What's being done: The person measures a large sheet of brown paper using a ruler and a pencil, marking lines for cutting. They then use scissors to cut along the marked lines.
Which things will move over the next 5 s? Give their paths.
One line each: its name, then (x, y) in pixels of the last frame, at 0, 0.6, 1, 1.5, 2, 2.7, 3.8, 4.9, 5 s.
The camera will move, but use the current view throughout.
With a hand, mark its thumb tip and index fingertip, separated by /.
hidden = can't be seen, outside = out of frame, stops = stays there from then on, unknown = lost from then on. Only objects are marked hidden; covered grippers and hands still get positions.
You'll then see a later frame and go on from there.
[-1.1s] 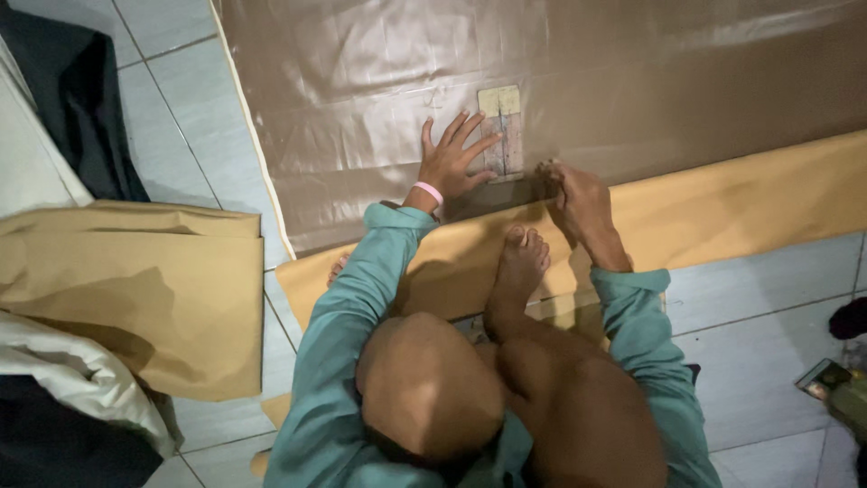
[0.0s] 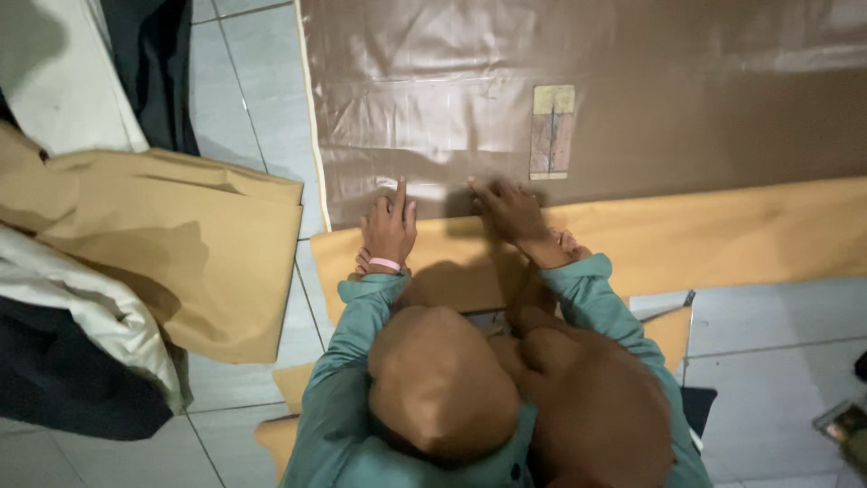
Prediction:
short pattern template with yellow ends: (551, 131) (605, 140) (599, 138) (602, 130) stops
left hand: (412, 203)/(402, 178) (432, 212)/(445, 178) (582, 157)/(583, 125) (580, 173)/(582, 126) (575, 168)/(581, 125) (583, 173)/(582, 127) (578, 175)/(613, 123) (573, 156)/(583, 115) (550, 141)/(547, 97)
right hand: (482, 204)/(471, 180) (594, 183)/(604, 151) (613, 189)/(629, 141) (607, 181)/(630, 140) (605, 181)/(626, 139) (605, 182)/(625, 140) (628, 210)/(625, 186) (675, 172)/(673, 165) (700, 173)/(696, 173)

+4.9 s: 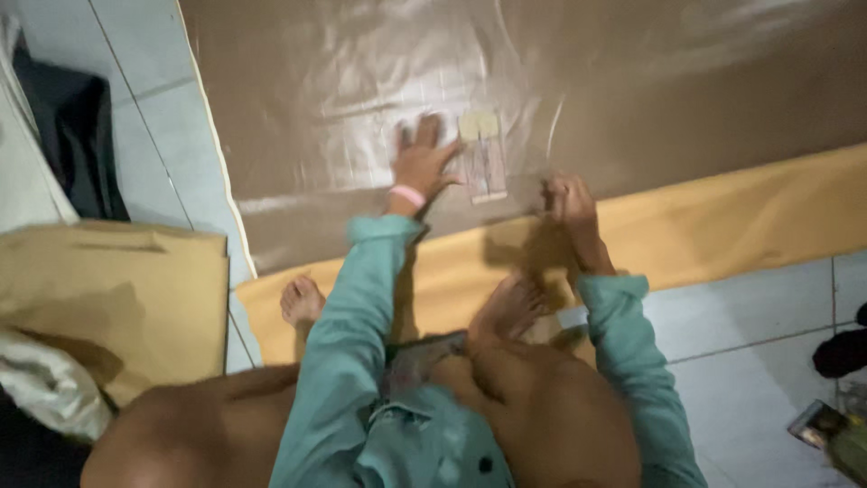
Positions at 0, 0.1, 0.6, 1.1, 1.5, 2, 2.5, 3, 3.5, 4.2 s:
short pattern template with yellow ends: (484, 156) (484, 156) (464, 126) outside outside outside outside outside outside outside
left hand: (462, 182)/(463, 144) (437, 171)/(425, 132) (492, 174)/(488, 136) (487, 47)/(475, 18) outside outside outside outside outside outside
right hand: (551, 187)/(549, 181) (583, 185)/(580, 185) (596, 179)/(602, 174) (704, 89)/(719, 88) (708, 88)/(729, 83) (728, 72)/(744, 68) (708, 81)/(729, 76) (708, 53)/(727, 43) outside outside

